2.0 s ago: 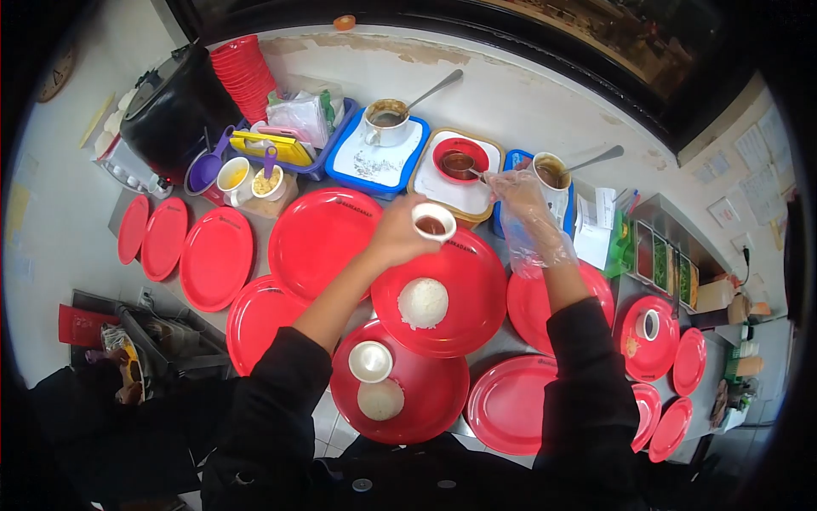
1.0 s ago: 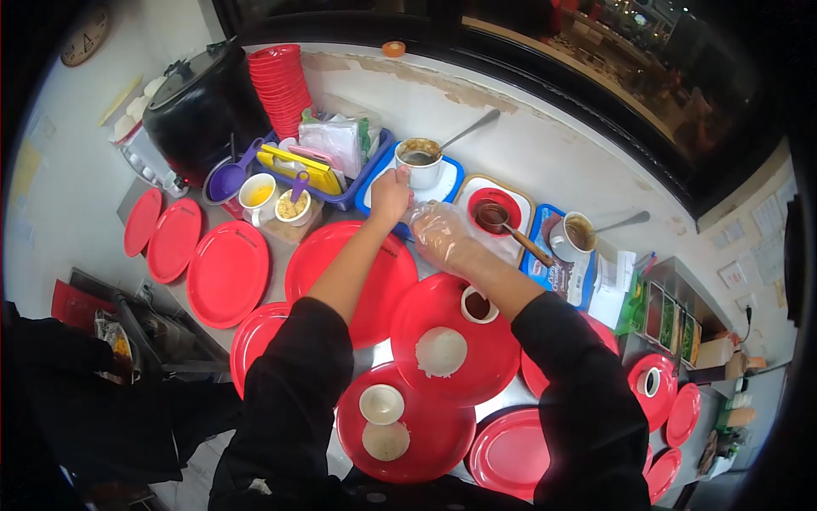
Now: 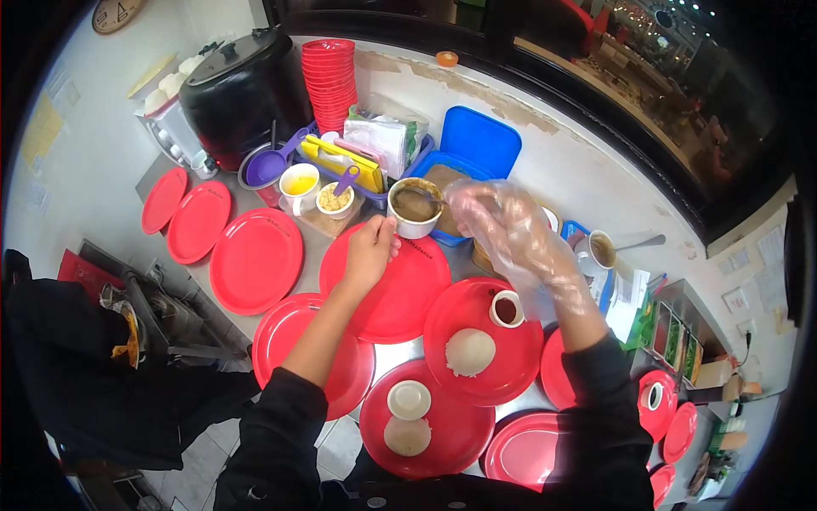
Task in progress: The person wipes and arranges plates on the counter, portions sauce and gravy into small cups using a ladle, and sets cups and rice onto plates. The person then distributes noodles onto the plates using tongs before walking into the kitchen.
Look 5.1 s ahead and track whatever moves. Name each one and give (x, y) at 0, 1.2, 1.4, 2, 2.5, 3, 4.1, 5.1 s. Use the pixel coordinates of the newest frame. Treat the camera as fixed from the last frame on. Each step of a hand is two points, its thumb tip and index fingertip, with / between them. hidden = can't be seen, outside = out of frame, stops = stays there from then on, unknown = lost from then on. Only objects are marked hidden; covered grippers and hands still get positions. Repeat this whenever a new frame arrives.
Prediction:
white gravy mug: (415, 208) (411, 201) (439, 194) (413, 192) (407, 199) (448, 192) (429, 201) (376, 239)
metal gravy ladle: (438, 202) (476, 177) (479, 169) (469, 194) (474, 179) (474, 180) (486, 165) (459, 222)
left hand: (391, 216)/(394, 232) (397, 194)/(398, 213) (423, 188)/(425, 207) (396, 194)/(402, 211) (390, 195)/(393, 213) (432, 190)/(437, 207) (413, 198)/(416, 215) (350, 256)/(361, 269)
right hand: (468, 200)/(462, 194) (513, 199)/(507, 196) (531, 193)/(520, 185) (492, 190)/(483, 196) (498, 199)/(504, 196) (526, 202)/(514, 194) (537, 186)/(527, 181) (473, 219)/(480, 222)

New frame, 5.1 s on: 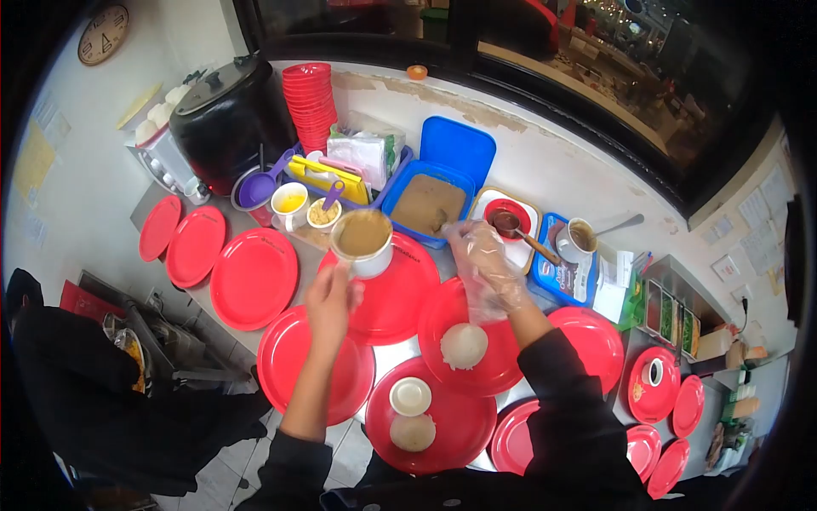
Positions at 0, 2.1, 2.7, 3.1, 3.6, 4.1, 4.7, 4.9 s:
white gravy mug: (363, 243) (198, 433) (207, 408) (241, 452) (242, 471) (232, 486) (144, 354) (119, 299)
small empty white cup: (410, 396) (410, 396) (410, 396) (400, 403) (464, 402) (439, 411) hidden hidden
left hand: (341, 261)/(353, 273) (191, 455)/(206, 459) (191, 430)/(207, 441) (220, 472)/(238, 477) (225, 488)/(239, 497) (222, 502)/(235, 506) (137, 370)/(149, 381) (112, 316)/(124, 321)
right hand: (452, 218)/(460, 222) (311, 508)/(307, 496) (449, 450)/(454, 447) (398, 398)/(401, 390) (478, 407)/(481, 410) (472, 418)/(478, 409) (281, 342)/(294, 336) (208, 270)/(219, 260)

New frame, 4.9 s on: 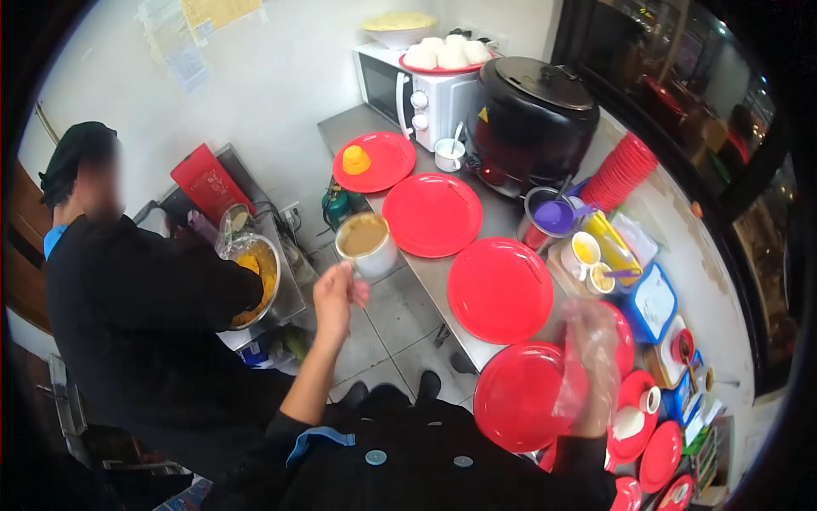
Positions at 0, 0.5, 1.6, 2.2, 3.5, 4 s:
white gravy mug: (366, 244) (317, 123) (320, 121) (385, 165) hidden hidden
red plate with yellow rice mound: (374, 161) (374, 161) (426, 201) (421, 214) stops
left hand: (342, 258)/(356, 273) (306, 129)/(315, 138) (305, 127)/(312, 137) (368, 167)/(375, 175) (398, 152)/(401, 150) (424, 121)/(416, 124)
right hand: (572, 307)/(573, 299) (402, 166)/(413, 169) (462, 174)/(470, 171) (370, 101)/(377, 105) (385, 95)/(393, 100) (410, 131)/(417, 135)

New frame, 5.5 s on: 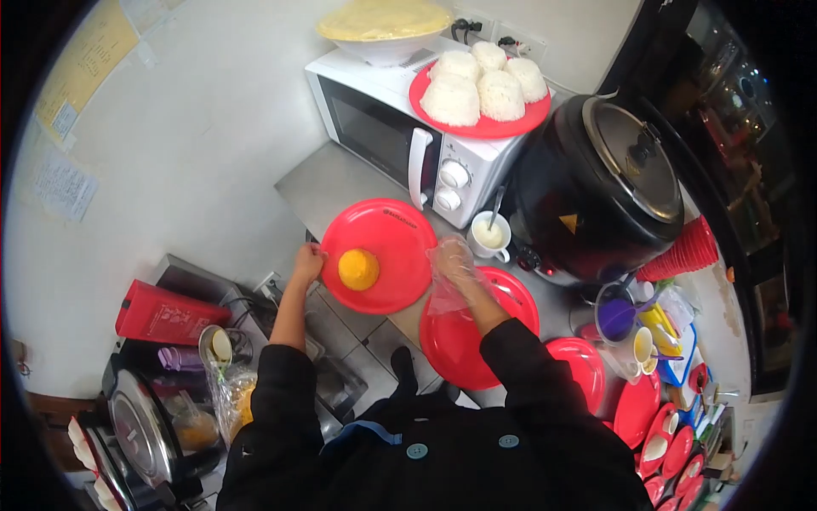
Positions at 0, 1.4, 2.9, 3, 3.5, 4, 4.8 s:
white bowl with yellow cover: (384, 28) (351, 34) (362, 224) (362, 224) hidden hidden hidden
left hand: (325, 250)/(321, 247) (298, 31)/(313, 32) (447, 194)/(451, 167) (576, 283)/(583, 254) outside outside outside
right hand: (425, 251)/(440, 252) (394, 17)/(395, 26) (610, 501)/(597, 474) outside/(599, 510) outside outside outside

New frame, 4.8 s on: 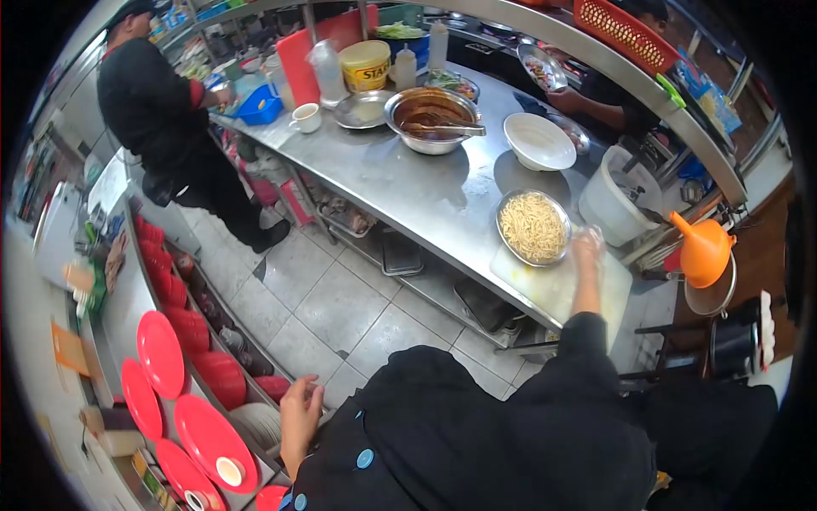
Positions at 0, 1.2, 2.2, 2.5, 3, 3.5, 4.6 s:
metal plate of noodles: (532, 227) (532, 227) (532, 227) (532, 227) (509, 228) (478, 219) (424, 208)
metal tongs: hidden hidden (634, 183) (631, 236) (557, 262) (528, 248) (438, 166)
left hand: (319, 387)/(315, 376) (391, 307)/(392, 297) (468, 242)/(468, 246) (484, 232)/(480, 240) (476, 226)/(473, 230) (441, 231)/(439, 235) (383, 211)/(386, 216)
right hand: (574, 231)/(577, 227) (539, 257)/(539, 263) (635, 207)/(640, 207) (606, 259)/(616, 255) (566, 269)/(560, 285) (537, 269)/(537, 277) (470, 171)/(468, 169)

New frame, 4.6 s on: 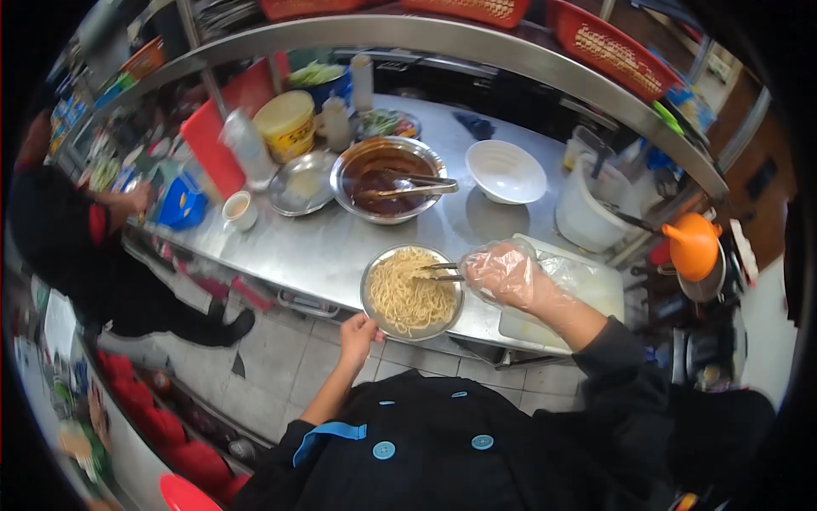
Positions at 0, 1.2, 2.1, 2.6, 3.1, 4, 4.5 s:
metal plate of noodles: (412, 293) outside outside outside outside outside outside
metal tongs: (440, 271) hidden hidden outside outside outside outside
left hand: (374, 315)/(379, 320) outside outside outside outside outside outside

